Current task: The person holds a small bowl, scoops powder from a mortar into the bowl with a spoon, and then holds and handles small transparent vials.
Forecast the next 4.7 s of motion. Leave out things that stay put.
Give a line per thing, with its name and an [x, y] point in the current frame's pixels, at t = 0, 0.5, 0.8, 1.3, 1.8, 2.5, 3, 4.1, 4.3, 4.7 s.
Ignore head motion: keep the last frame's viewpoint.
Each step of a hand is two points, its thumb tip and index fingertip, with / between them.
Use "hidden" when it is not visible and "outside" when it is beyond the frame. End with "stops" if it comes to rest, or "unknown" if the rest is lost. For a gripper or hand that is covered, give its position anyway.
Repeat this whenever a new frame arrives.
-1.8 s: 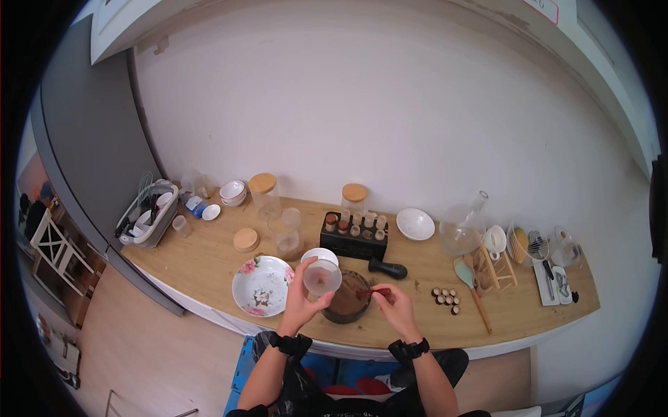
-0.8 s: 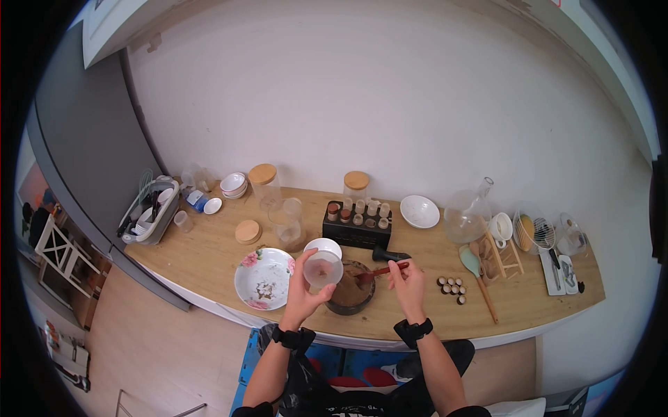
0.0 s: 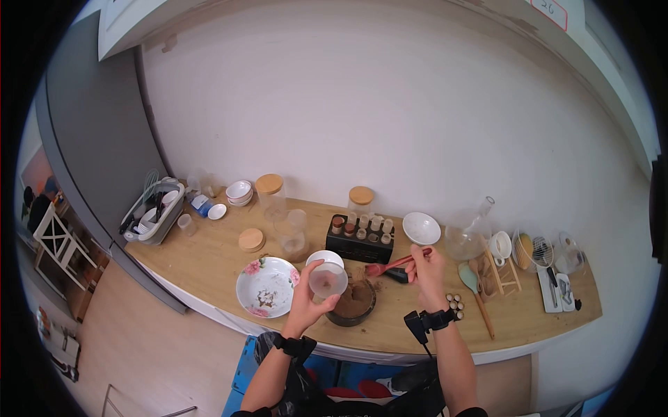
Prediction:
red spoon: [398, 262] [366, 263] [361, 267] [355, 275] [362, 271] [380, 281] [394, 273] [358, 268] [357, 270] [389, 266]
right hand: [414, 245]/[413, 256] [385, 248]/[386, 257] [379, 256]/[380, 260] [364, 269]/[369, 271] [374, 269]/[379, 268] [391, 272]/[391, 276] [409, 257]/[408, 267] [366, 266]/[368, 266] [362, 271]/[366, 270] [405, 265]/[403, 268]

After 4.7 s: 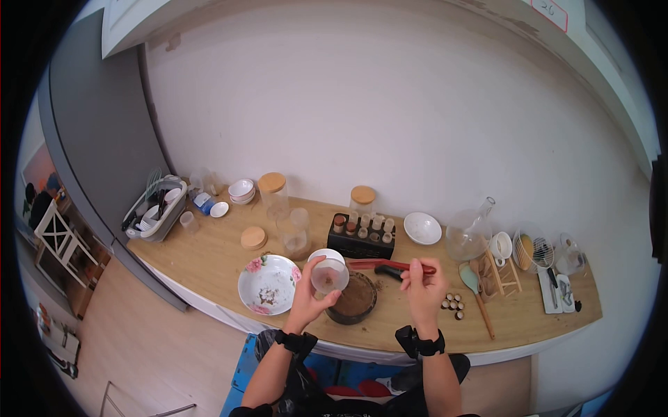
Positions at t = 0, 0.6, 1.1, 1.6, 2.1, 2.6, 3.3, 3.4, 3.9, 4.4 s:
red spoon: [390, 264] [384, 300] [402, 277] [365, 264] [363, 264] [358, 273] [367, 279] [374, 279] [401, 288] [387, 297]
right hand: [406, 263]/[404, 265] [398, 288]/[394, 296] [421, 261]/[417, 270] [389, 240]/[386, 250] [378, 246]/[378, 253] [363, 264]/[364, 264] [364, 273]/[363, 269] [367, 272]/[368, 269] [405, 279]/[403, 284] [391, 292]/[395, 290]

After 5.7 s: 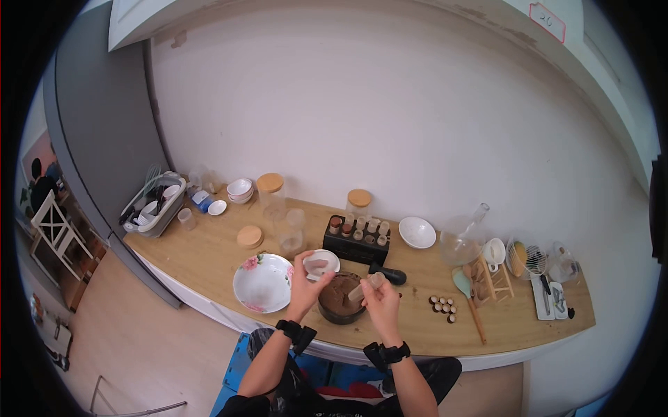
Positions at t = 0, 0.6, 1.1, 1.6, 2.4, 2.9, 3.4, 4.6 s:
translucent plastic funnel: [318, 265] [269, 280] stops
clear glass vial: [365, 288] [350, 273] [335, 260] [336, 261] [337, 260] [334, 258] [327, 263] [279, 213]
left hand: [332, 275]/[315, 254] [280, 292]/[259, 270] [270, 294]/[248, 277] [274, 303]/[260, 290] [277, 304]/[268, 293] [282, 298]/[275, 287] [311, 263]/[328, 257] [282, 207]/[270, 204]
right hand: [365, 282]/[366, 280] [354, 263]/[354, 259] [332, 253]/[338, 249] [331, 257]/[338, 250] [330, 255]/[340, 248] [328, 252]/[336, 242] [323, 262]/[330, 246] [405, 309]/[404, 310]

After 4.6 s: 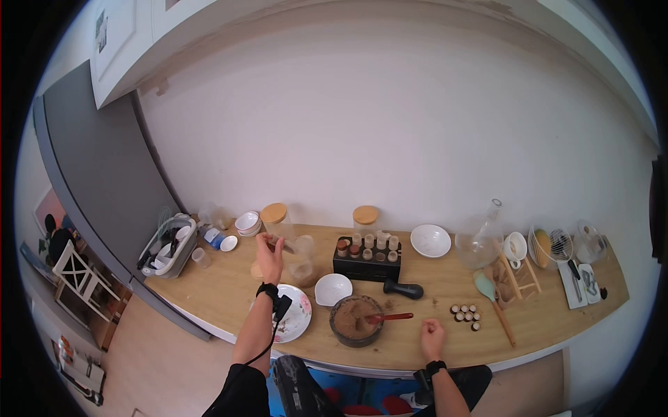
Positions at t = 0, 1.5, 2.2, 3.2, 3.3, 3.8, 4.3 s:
clear glass vial: [281, 245] [278, 235] [282, 282] [375, 358] [382, 357] [431, 310] [384, 246]
left hand: [283, 239]/[271, 237] [286, 232]/[274, 229] [267, 288]/[277, 290] [369, 368]/[369, 356] [366, 365]/[364, 357] [307, 345]/[306, 356] [293, 353]/[293, 364]
right hand: [425, 323]/[423, 325] [422, 324]/[421, 325] [422, 325]/[421, 324] [376, 366]/[377, 351] [381, 363]/[383, 350] [423, 307]/[431, 300] [384, 247]/[389, 235]

